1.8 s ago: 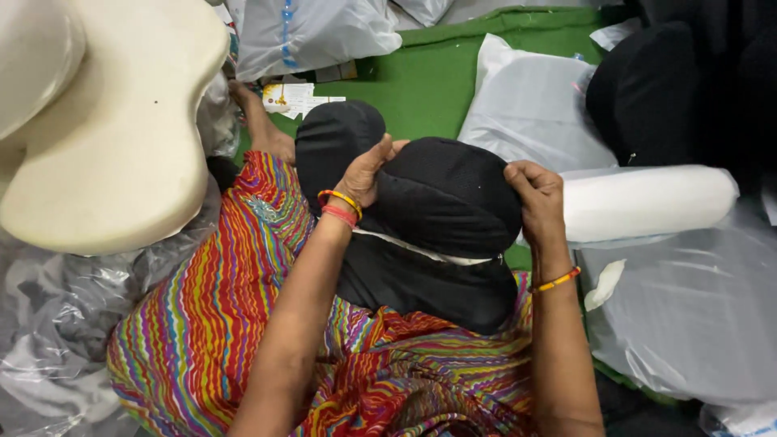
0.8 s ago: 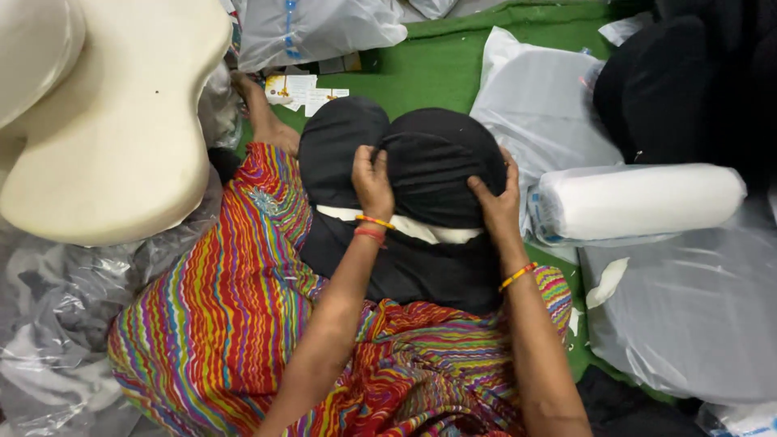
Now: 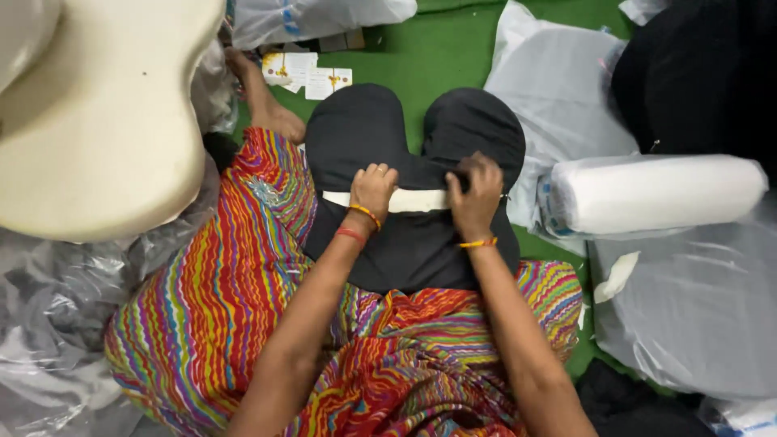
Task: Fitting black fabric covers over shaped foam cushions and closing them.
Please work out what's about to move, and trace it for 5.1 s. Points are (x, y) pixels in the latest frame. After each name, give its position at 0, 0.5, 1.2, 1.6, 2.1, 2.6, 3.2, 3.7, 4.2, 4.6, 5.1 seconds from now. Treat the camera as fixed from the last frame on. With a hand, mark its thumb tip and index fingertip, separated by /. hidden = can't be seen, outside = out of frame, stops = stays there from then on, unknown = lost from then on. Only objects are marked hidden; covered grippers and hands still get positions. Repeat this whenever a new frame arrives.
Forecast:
black-covered butterfly-shaped foam cushion: (413, 192) (413, 189) (402, 184) (401, 184) (401, 187) (412, 191) (402, 207) (390, 186) (409, 186) stops
left hand: (398, 189)/(395, 185) (404, 187)/(399, 181) (420, 156)/(426, 143) (423, 159)/(426, 155) (428, 192)/(427, 184) (390, 139)/(392, 140) (395, 136)/(406, 134) (345, 95)/(355, 101) (401, 233)/(407, 197) (404, 225)/(404, 199) (377, 167)/(375, 161)
right hand: (444, 184)/(462, 165) (429, 187)/(433, 174) (420, 186)/(422, 180) (415, 178)/(411, 165) (455, 189)/(466, 185) (496, 142)/(492, 137) (507, 140)/(503, 141) (465, 177)/(471, 167) (463, 144)/(511, 114) (426, 172)/(437, 143) (495, 207)/(529, 179)

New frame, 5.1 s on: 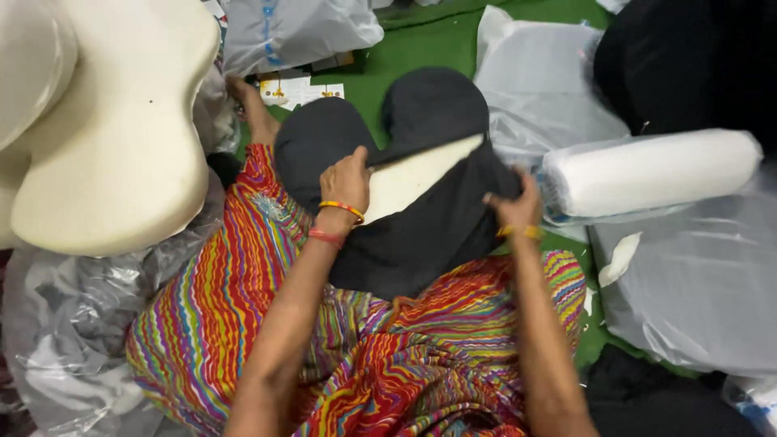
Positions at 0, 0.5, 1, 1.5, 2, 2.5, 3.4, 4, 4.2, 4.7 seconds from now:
black-covered butterfly-shaped foam cushion: (401, 188) (409, 209) (417, 210) (416, 212) (414, 222) (418, 153) (421, 153) (393, 169) (394, 177) (395, 177)
left hand: (366, 168)/(364, 162) (418, 223)/(402, 200) (432, 238)/(425, 237) (429, 243)/(423, 240) (390, 276)/(373, 256) (408, 228)/(404, 222) (375, 237)/(375, 224) (334, 204)/(301, 190) (334, 225)/(301, 206) (351, 222)/(313, 187)
right hand: (485, 198)/(515, 169) (412, 184)/(435, 150) (436, 121)/(424, 108) (428, 185)/(436, 179) (429, 240)/(433, 237) (425, 156)/(428, 154) (403, 247)/(407, 243) (396, 171)/(406, 139) (357, 149)/(363, 117) (445, 199)/(483, 183)

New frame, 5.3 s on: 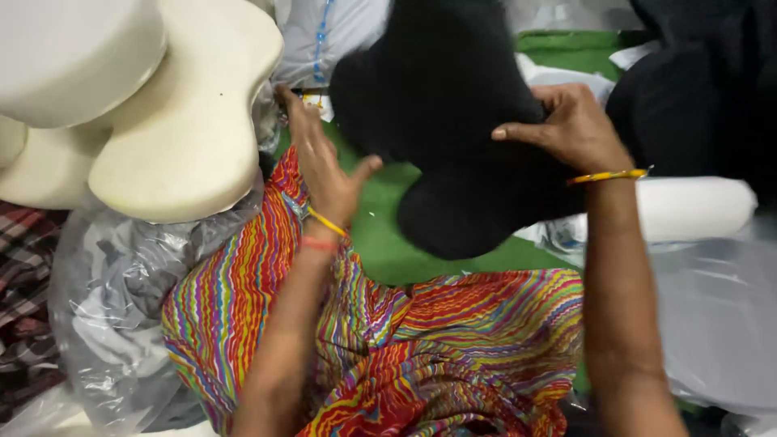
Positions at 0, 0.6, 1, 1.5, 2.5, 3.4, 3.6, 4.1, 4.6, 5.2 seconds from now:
black-covered butterfly-shaped foam cushion: (449, 127) (467, 230) (465, 201) (440, 211) (418, 216) (468, 212) (439, 223) (475, 214) (486, 234) (430, 225)
left hand: (382, 160)/(312, 111) (371, 193)/(377, 195) (413, 169)/(377, 107) (478, 200)/(438, 196) (346, 196)/(326, 172) (438, 162)/(421, 148) (385, 165)/(365, 164) (393, 178)/(383, 180) (370, 210)/(358, 235) (455, 167)/(458, 129)
right hand: (499, 139)/(505, 123) (494, 231)/(490, 217) (543, 219)/(548, 195) (566, 209)/(573, 175) (520, 213)/(554, 160) (475, 212)/(483, 123) (449, 216)/(452, 189) (452, 144)/(455, 156) (650, 178)/(692, 140) (607, 250)/(600, 191)

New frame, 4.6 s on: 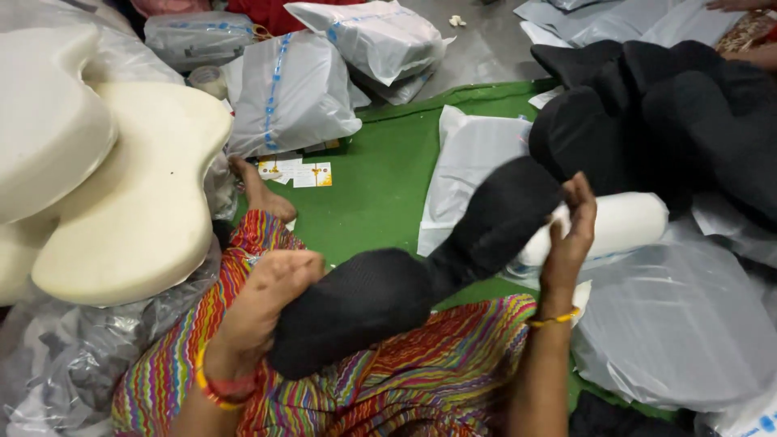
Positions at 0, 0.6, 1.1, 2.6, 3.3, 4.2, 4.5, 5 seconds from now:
black-covered butterfly-shaped foam cushion: (419, 277) (367, 275) (353, 287) (359, 271) (356, 287) (369, 231) (373, 229) (376, 228)
left hand: (305, 269)/(299, 294) (379, 222)/(379, 188) (365, 203)/(368, 219) (334, 217)/(346, 213) (347, 241)/(372, 245) (350, 280)/(322, 243) (355, 279)/(326, 242) (375, 312)/(386, 276)
right hand: (547, 212)/(573, 178) (519, 278)/(512, 226) (500, 299)/(495, 227) (463, 270)/(471, 240) (441, 246)/(440, 254) (397, 238)/(422, 206) (394, 230)/(421, 202) (379, 158)/(392, 135)

